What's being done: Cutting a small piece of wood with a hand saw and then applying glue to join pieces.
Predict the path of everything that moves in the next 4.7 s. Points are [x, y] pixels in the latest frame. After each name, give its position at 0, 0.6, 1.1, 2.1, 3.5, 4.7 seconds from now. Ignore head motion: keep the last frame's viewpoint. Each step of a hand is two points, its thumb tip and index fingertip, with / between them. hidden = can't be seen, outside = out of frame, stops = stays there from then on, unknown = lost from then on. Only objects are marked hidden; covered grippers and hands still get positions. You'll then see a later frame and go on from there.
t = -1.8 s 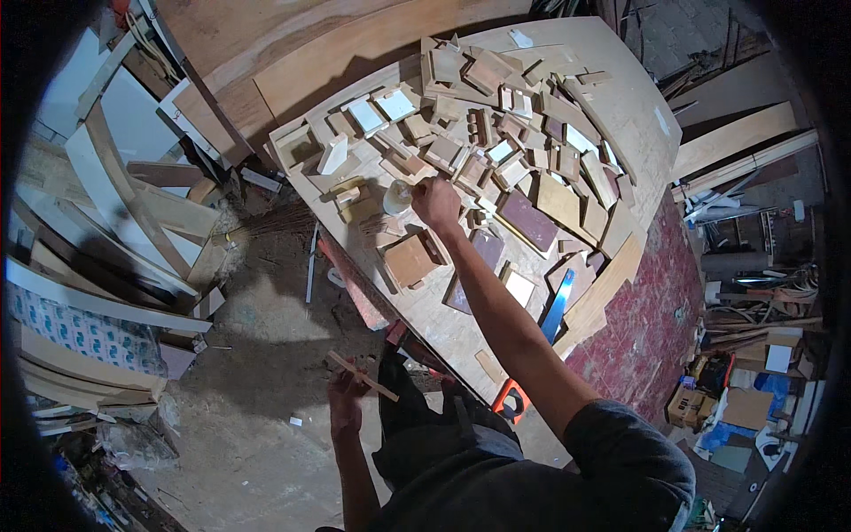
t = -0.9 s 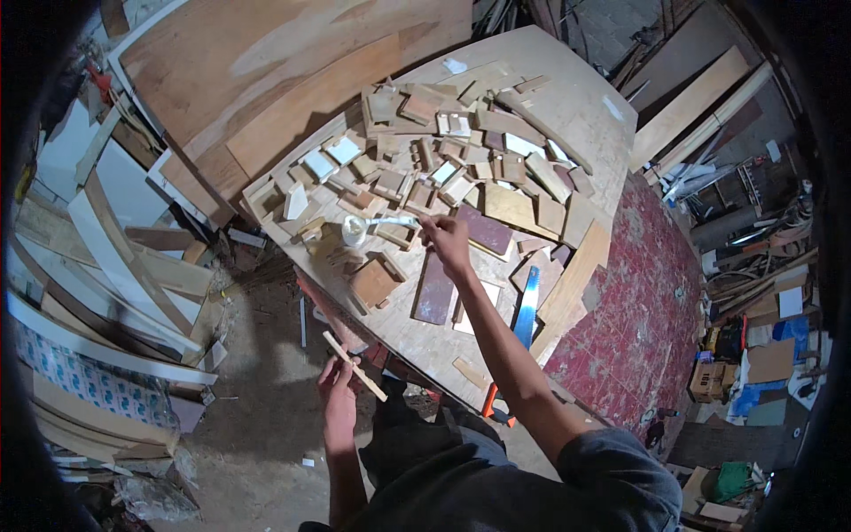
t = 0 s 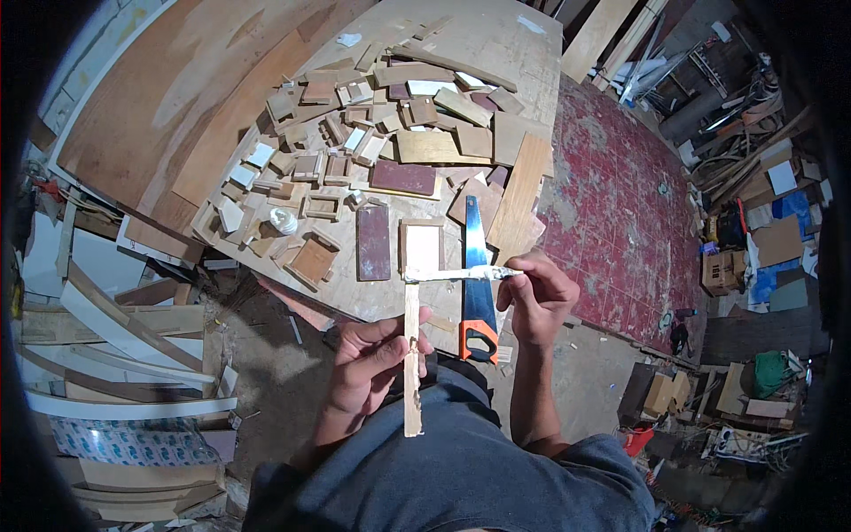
thin wooden strip: [412, 343] [401, 356] [425, 359] [436, 360] [435, 351] [416, 354]
glue-coated applicator stick: [463, 274] [459, 289] [487, 302] [499, 300] [495, 284] [488, 291]
left hand: [400, 342]/[422, 313] [391, 353]/[414, 323] [420, 368]/[436, 342] [430, 374]/[445, 354] [427, 359]/[446, 336] [405, 355]/[434, 330]
right hand: [513, 273]/[511, 264] [516, 293]/[515, 279] [548, 294]/[527, 287] [547, 288]/[527, 287] [551, 281]/[540, 267] [542, 291]/[543, 283]

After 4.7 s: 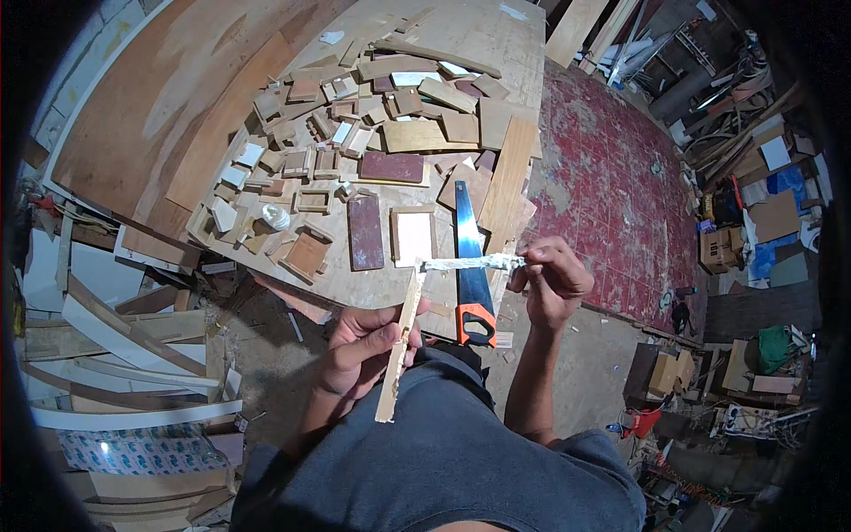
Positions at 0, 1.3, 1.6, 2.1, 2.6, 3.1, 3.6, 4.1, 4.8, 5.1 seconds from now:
thin wooden strip: [404, 329] [408, 335] [403, 339] [398, 347] [398, 348] [401, 345] [395, 335] [396, 326] [392, 318] [383, 315]
glue-coated applicator stick: [473, 263] [462, 263] [450, 267] [454, 274] [447, 274] [453, 273] [440, 265] [445, 264] [432, 260] [420, 274]
left hand: [392, 329]/[421, 304] [400, 338]/[420, 311] [393, 339]/[417, 311] [388, 343]/[416, 314] [386, 343]/[414, 314] [391, 339]/[418, 312] [385, 333]/[411, 305] [383, 320]/[404, 303] [378, 310]/[396, 292] [369, 298]/[385, 284]
right hand: [528, 260]/[528, 251] [513, 254]/[503, 251] [507, 260]/[498, 255] [512, 268]/[505, 259] [504, 271]/[499, 264] [505, 265]/[501, 256] [496, 262]/[491, 255] [499, 259]/[496, 252] [493, 267]/[487, 255] [474, 291]/[472, 283]

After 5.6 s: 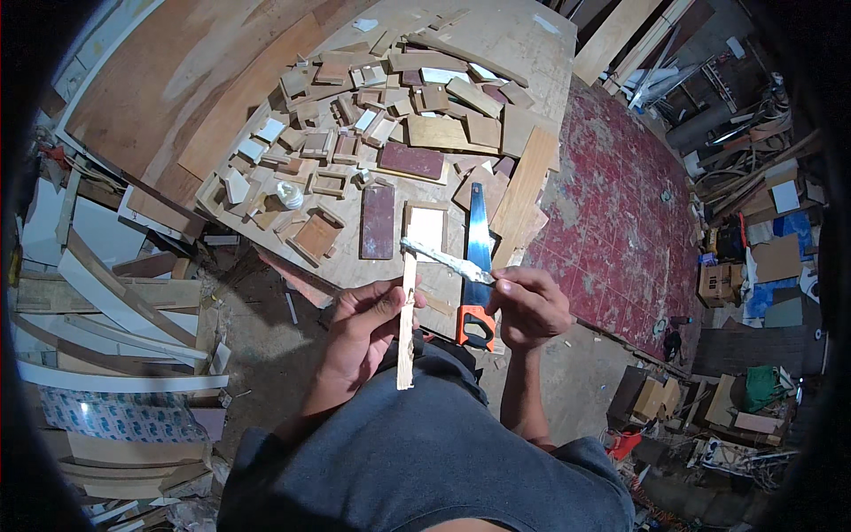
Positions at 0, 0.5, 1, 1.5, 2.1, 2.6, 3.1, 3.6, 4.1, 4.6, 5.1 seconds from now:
thin wooden strip: [407, 305] [403, 303] [413, 307] [404, 301] [394, 304] [444, 327] [393, 324] [286, 301] [253, 294] [238, 297] [244, 292]
glue-coated applicator stick: [449, 262] [442, 275] [459, 268] [464, 272] [453, 269] [507, 280] [458, 225] [303, 182] [296, 190] [297, 191] [304, 188]
left hand: [396, 291]/[412, 277] [389, 283]/[412, 274] [402, 294]/[424, 285] [392, 288]/[414, 280] [383, 289]/[404, 280] [432, 323]/[446, 309] [386, 325]/[390, 310] [280, 298]/[286, 290] [247, 293]/[254, 287] [232, 294]/[239, 286] [236, 286]/[246, 281]
right hand: [502, 300]/[502, 278] [488, 306]/[489, 304] [501, 327]/[503, 292] [502, 307]/[507, 302] [497, 327]/[500, 298] [550, 300]/[555, 298] [499, 241]/[497, 228] [318, 182]/[318, 177] [304, 192]/[300, 191] [300, 189]/[305, 190] [313, 182]/[314, 183]

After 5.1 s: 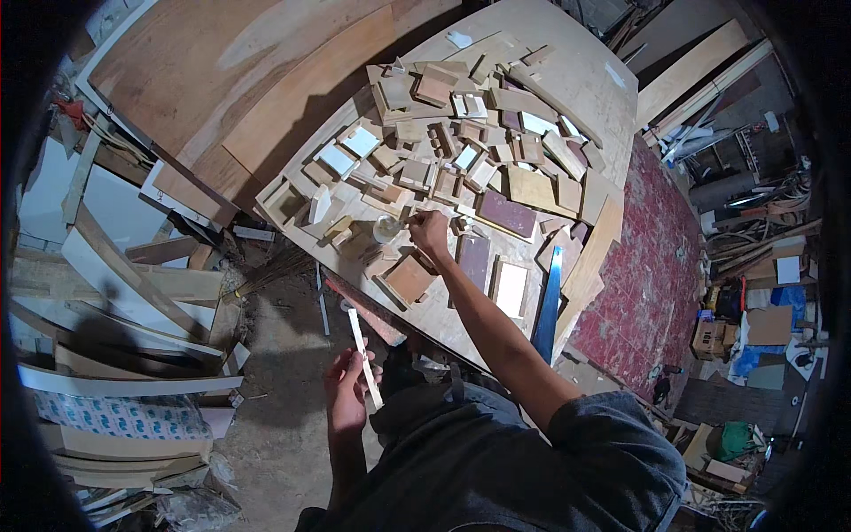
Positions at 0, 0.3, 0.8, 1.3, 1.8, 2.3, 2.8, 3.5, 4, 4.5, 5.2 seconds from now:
thin wooden strip: [364, 359] [373, 363] [440, 365] [551, 392] [589, 405] [595, 402] stops
glue-coated applicator stick: [400, 225] [401, 229] [489, 275] [585, 349] [603, 371] [616, 366] [623, 361] [627, 357] [626, 349] [630, 341] [622, 354]
left hand: [357, 354]/[363, 344] [364, 357]/[371, 347] [433, 359]/[436, 348] [551, 390]/[553, 378] [588, 414]/[590, 394] [594, 413]/[595, 391] stops
right hand: [412, 221]/[411, 221] [424, 223]/[424, 228] [523, 278]/[514, 280] [619, 342]/[608, 343] [631, 361]/[623, 366] [648, 354]/[639, 360] [652, 351]/[646, 355] [657, 352]/[648, 356] [656, 346]/[647, 349] stops

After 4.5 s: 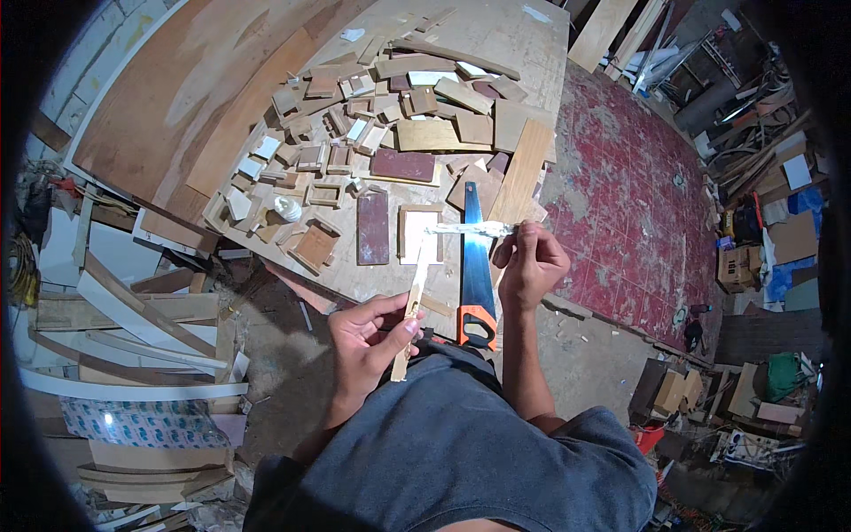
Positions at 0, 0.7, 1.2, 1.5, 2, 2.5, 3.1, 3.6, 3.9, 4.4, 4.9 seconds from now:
thin wooden strip: [414, 302] [413, 308] [411, 299] [406, 295] [400, 290] [401, 293] [385, 289] [320, 292] [259, 295] [232, 319] [235, 325]
glue-coated applicator stick: [471, 229] [465, 248] [459, 264] [452, 262] [447, 271] [447, 265] [435, 267] [363, 260] [316, 219] [289, 200] [296, 206]
left hand: [412, 322]/[412, 295] [412, 318]/[413, 294] [409, 312]/[407, 302] [405, 306]/[404, 294] [399, 309]/[398, 286] [401, 314]/[396, 291] [386, 314]/[382, 291] [317, 310]/[320, 291] [259, 309]/[261, 296] [232, 331]/[235, 324] [236, 335]/[237, 332]
right hand: [528, 225]/[515, 232] [519, 229]/[506, 239] [519, 243]/[505, 254] [509, 250]/[498, 262] [493, 269]/[490, 267] [497, 264]/[490, 263] [482, 264]/[478, 259] [412, 261]/[403, 252] [348, 219]/[344, 210] [293, 198]/[295, 195] [300, 205]/[305, 204]

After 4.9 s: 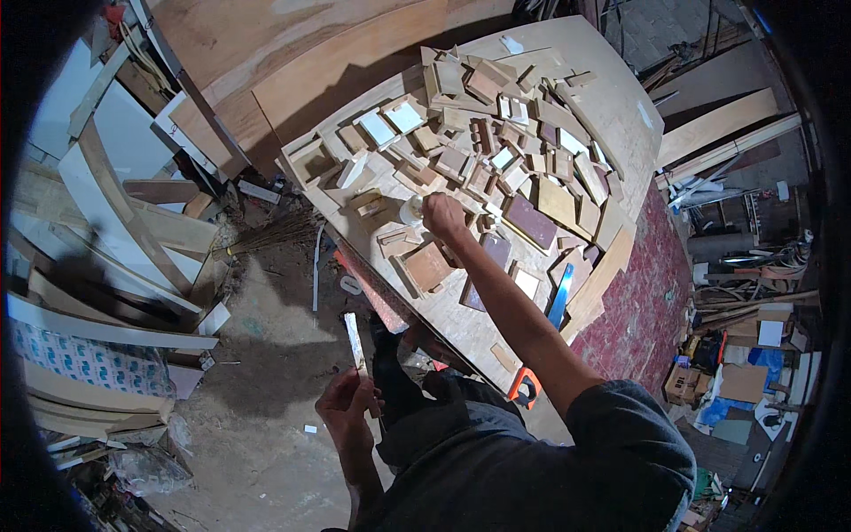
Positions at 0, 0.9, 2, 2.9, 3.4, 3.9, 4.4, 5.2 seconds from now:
thin wooden strip: [360, 364] [394, 376] [602, 385] [623, 386] stops
glue-coated applicator stick: [418, 209] [438, 208] [623, 368] [639, 376] [648, 374] [646, 371] [649, 378] [642, 370]
left hand: [365, 381]/[360, 372] [405, 393]/[400, 386] [603, 404]/[595, 390] [621, 402]/[614, 391] [621, 401]/[614, 392] stops
right hand: [424, 211]/[428, 211] [462, 205]/[462, 213] [641, 376]/[639, 372] [655, 380]/[659, 373] [665, 378]/[669, 372] [665, 373]/[664, 372] [669, 376]/[665, 377] [662, 372]/[661, 370]

